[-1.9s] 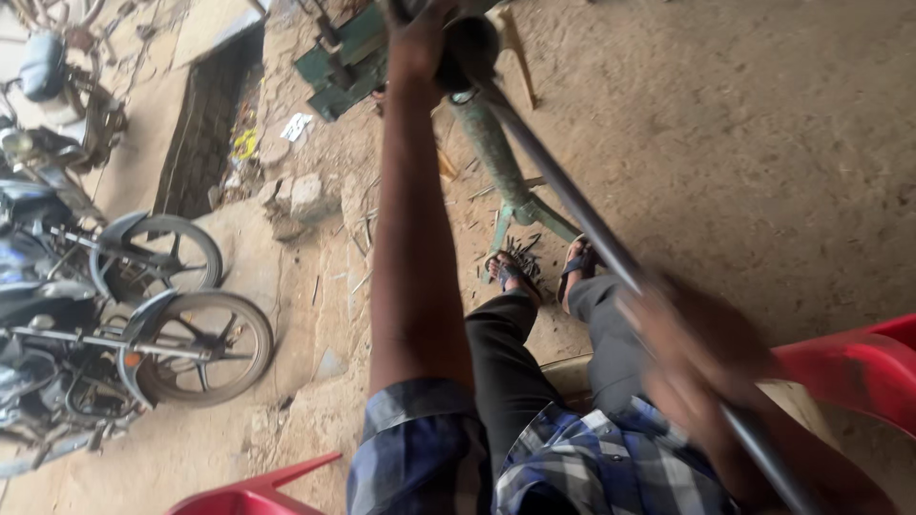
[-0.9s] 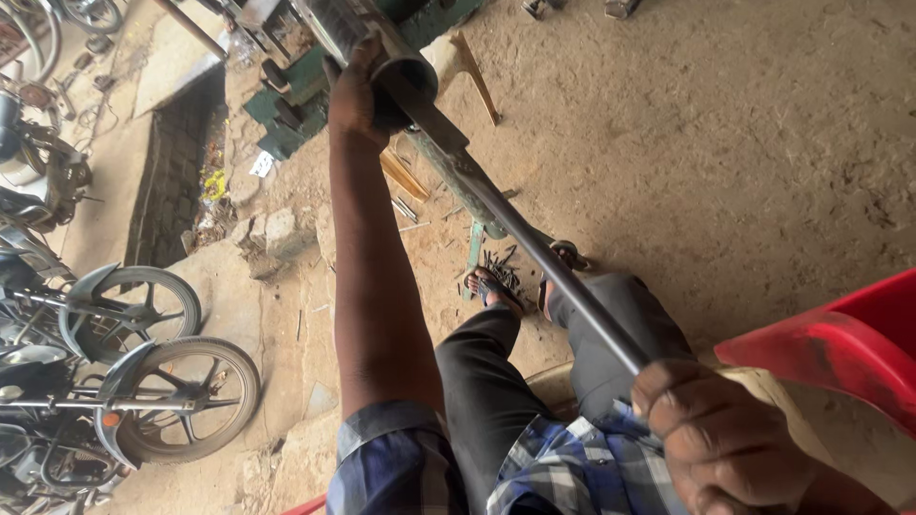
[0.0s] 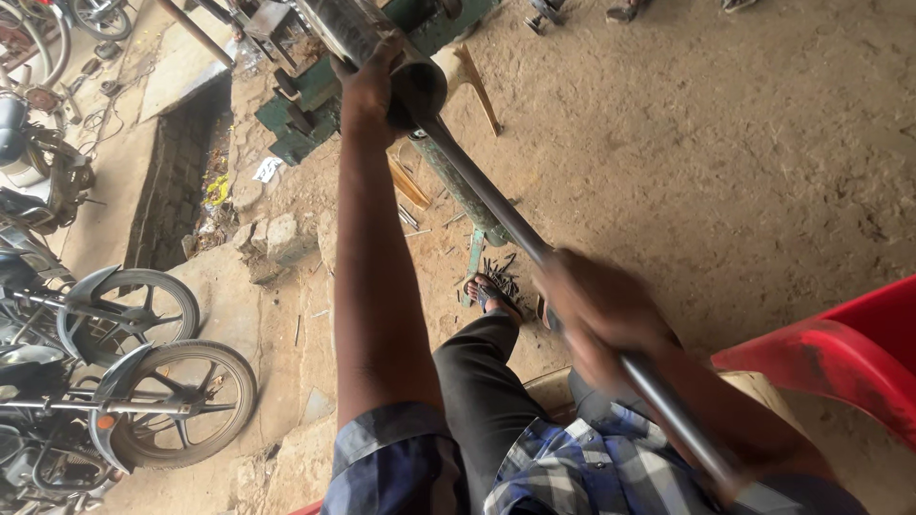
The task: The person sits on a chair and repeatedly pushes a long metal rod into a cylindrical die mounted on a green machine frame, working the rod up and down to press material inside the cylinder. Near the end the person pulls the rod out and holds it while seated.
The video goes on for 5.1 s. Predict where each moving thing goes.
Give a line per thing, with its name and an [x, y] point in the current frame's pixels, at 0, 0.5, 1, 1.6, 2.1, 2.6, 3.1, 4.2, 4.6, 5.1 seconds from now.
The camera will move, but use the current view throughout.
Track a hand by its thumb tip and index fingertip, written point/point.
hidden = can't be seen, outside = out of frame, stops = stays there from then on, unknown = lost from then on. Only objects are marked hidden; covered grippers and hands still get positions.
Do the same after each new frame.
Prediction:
long metal rod with flat blade tip: [518, 229] [494, 221] [476, 189] [487, 218] [497, 204] [492, 208] [519, 224] [492, 214] [521, 241] [517, 240]
left hand: [393, 43]/[331, 55] [377, 40]/[365, 48] [393, 31]/[332, 48] [380, 45]/[335, 47] [398, 38]/[330, 47] [382, 52]/[338, 56] [372, 54]/[385, 53] [385, 44]/[356, 61] [371, 59]/[372, 62] [386, 41]/[335, 48]
right hand: [578, 343]/[597, 349] [547, 323]/[565, 330] [533, 288]/[552, 295] [535, 312]/[557, 320] [560, 310]/[584, 320] [542, 303]/[565, 312] [582, 338]/[609, 349] [541, 318]/[562, 317] [626, 400]/[656, 402] [638, 431]/[664, 432]

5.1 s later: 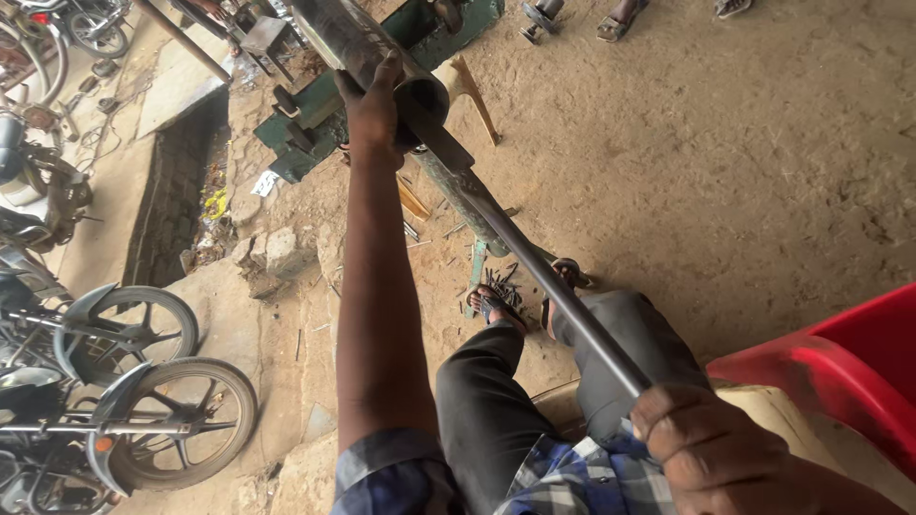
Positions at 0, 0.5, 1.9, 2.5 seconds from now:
long metal rod with flat blade tip: [530, 257] [542, 271] [512, 265] [460, 274]
left hand: [389, 57]/[337, 65] [374, 74]/[337, 87] [364, 67]/[371, 63] [417, 213]/[349, 174]
right hand: [664, 455]/[690, 456] [662, 468]/[682, 468] [554, 360]/[575, 364] [460, 354]/[490, 368]

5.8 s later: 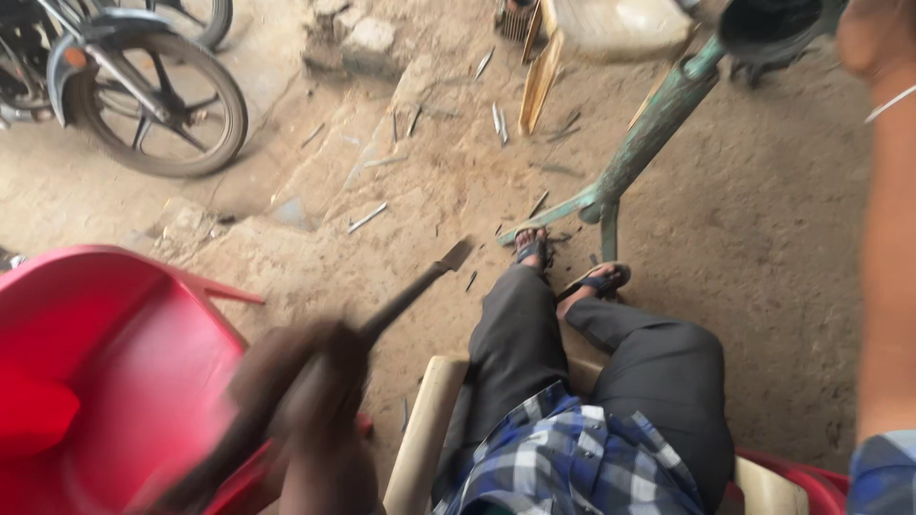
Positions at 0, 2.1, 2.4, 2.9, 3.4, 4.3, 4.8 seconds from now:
long metal rod with flat blade tip: [358, 340] [335, 292] [359, 285] [436, 288] [440, 289] [405, 293] [542, 289]
left hand: [331, 368]/[330, 377] [357, 268]/[366, 276] [381, 266]/[385, 280] [442, 284]/[436, 290] [448, 274]/[436, 292] [428, 288]/[412, 294] [530, 280]/[541, 268]

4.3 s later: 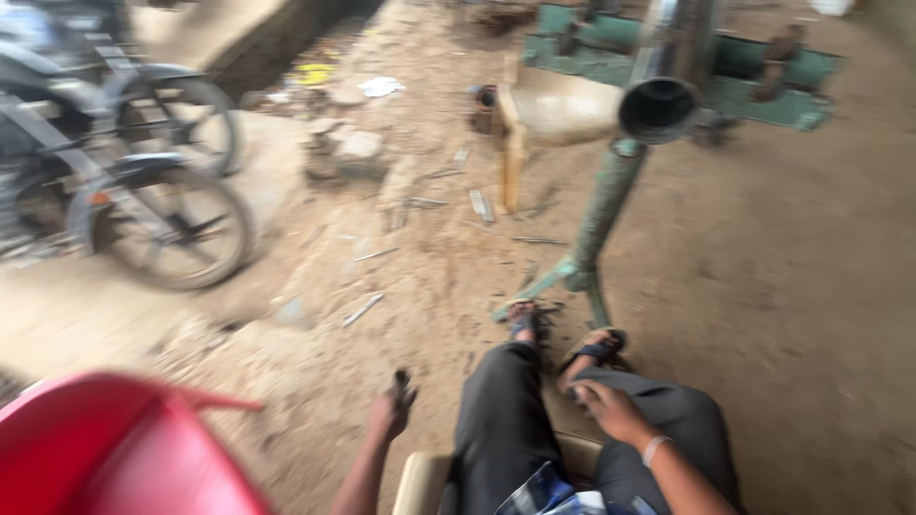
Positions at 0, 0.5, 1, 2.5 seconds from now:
long metal rod with flat blade tip: [401, 389] [529, 371] [539, 392] [505, 364]
left hand: [422, 381]/[409, 388] [515, 364]/[526, 350] [543, 387]/[554, 383] [565, 371]/[574, 350]
right hand: [577, 388]/[572, 384] [585, 388]/[578, 378] [572, 414]/[574, 390] [576, 360]/[560, 358]

